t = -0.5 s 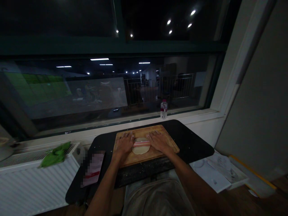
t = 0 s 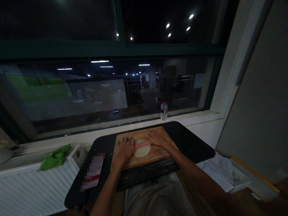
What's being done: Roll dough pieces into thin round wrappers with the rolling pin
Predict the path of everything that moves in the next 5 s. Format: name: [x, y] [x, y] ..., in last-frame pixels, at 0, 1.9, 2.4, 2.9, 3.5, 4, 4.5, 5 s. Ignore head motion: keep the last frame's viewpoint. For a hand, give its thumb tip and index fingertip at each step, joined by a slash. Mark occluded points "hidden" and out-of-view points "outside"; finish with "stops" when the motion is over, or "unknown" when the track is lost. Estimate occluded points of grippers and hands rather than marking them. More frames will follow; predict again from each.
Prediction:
left hand: [133, 143]/[134, 139] [151, 149]/[144, 139] [145, 154]/[141, 139] [134, 146]/[137, 140] [129, 140]/[131, 138] [130, 141]/[131, 139] [131, 147]/[133, 142] [132, 141]/[132, 138]

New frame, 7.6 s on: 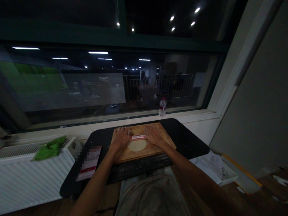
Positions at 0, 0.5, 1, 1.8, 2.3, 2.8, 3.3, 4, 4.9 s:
wooden rolling pin with red and white label: [138, 137] [139, 141] [138, 140] [137, 136] [137, 137] [137, 141] [137, 145] [137, 147] [135, 138]
left hand: [129, 135]/[130, 131] [129, 137]/[130, 133] [129, 137]/[129, 132] [128, 128]/[129, 125] [128, 131]/[128, 127] [127, 138]/[128, 135] [127, 142]/[127, 138] [127, 149]/[126, 141] [126, 138]/[126, 134]
right hand: [146, 132]/[144, 128] [146, 134]/[146, 131] [146, 135]/[146, 130] [143, 127]/[143, 126] [143, 131]/[143, 128] [144, 136]/[144, 133] [146, 145]/[144, 138] [147, 148]/[143, 140] unknown

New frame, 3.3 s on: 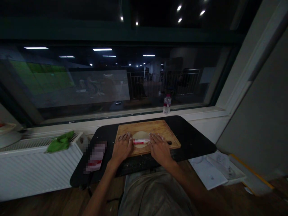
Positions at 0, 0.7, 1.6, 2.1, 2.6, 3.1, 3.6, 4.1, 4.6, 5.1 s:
wooden rolling pin with red and white label: [141, 142] [142, 144] [139, 135] [139, 138] [139, 138] [139, 138] [140, 138] [139, 139] [139, 139] [140, 132]
left hand: [131, 139]/[131, 134] [131, 145]/[130, 137] [130, 134]/[130, 130] [129, 136]/[130, 132] [131, 135]/[131, 133] [132, 141]/[134, 133] [132, 142]/[130, 129] [130, 144]/[130, 129] [130, 140]/[131, 130] [123, 130]/[119, 124]

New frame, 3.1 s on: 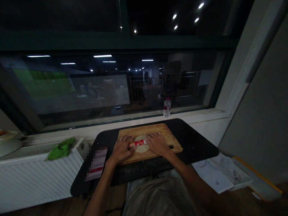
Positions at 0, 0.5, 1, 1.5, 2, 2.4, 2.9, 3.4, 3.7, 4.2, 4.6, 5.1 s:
wooden rolling pin with red and white label: [140, 143] [141, 143] [140, 143] [141, 143] [141, 136] [147, 130] [146, 130] [146, 130] [146, 130] [143, 134] [141, 139] [141, 141]
round flat dough wrapper: [141, 145] [141, 145] [141, 145] [141, 145] [141, 145] [147, 142] [146, 142] [146, 144] [146, 144] [141, 144] stops
left hand: [133, 146]/[135, 138] [133, 147]/[131, 134] [131, 148]/[131, 133] [132, 145]/[132, 135] [124, 134]/[120, 129] [151, 143]/[140, 134] [151, 145]/[144, 135] [148, 153]/[149, 137] [149, 152]/[149, 137] [135, 131]/[134, 131] [131, 137]/[133, 132] [131, 138]/[132, 134]
right hand: [146, 139]/[145, 135] [146, 139]/[145, 135] [146, 139]/[145, 136] [146, 139]/[145, 136] [149, 137]/[147, 133] [153, 133]/[151, 129] [153, 133]/[151, 129] [153, 133]/[151, 129] [153, 133]/[151, 129] [149, 136]/[147, 132] [148, 136]/[146, 137] [149, 136]/[147, 132]

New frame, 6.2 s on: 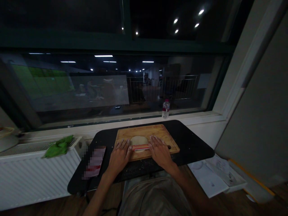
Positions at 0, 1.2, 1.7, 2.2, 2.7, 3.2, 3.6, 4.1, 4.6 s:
wooden rolling pin with red and white label: [140, 148] [137, 142] [138, 143] [138, 146] [137, 149] [136, 149] [138, 145] stops
left hand: [131, 147]/[131, 141] [128, 138]/[130, 132] [128, 137]/[129, 133] [126, 140]/[128, 137] [124, 143]/[126, 139] [123, 144]/[125, 139] [129, 146]/[131, 140] [130, 148]/[132, 142] [131, 148]/[132, 143]
right hand: [150, 144]/[148, 137] [147, 134]/[147, 134] [147, 138]/[148, 136] [146, 143]/[147, 138] [147, 150]/[146, 142] [146, 151]/[145, 143] [146, 143]/[145, 139] [134, 148]/[135, 141] [134, 149]/[135, 142]

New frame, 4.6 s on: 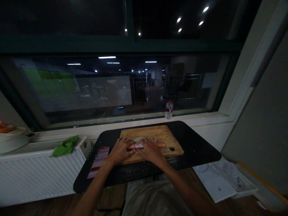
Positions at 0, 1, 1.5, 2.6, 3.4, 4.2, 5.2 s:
left hand: [134, 149]/[136, 144] [130, 149]/[136, 143] [134, 150]/[136, 143] [132, 144]/[135, 140] [130, 141]/[134, 139] [131, 142]/[133, 138] [131, 143]/[133, 138]
right hand: [137, 150]/[138, 143] [136, 150]/[136, 143] [138, 149]/[136, 143] [137, 148]/[136, 144] [136, 148]/[137, 145] [141, 144]/[141, 142] [152, 144]/[151, 140]

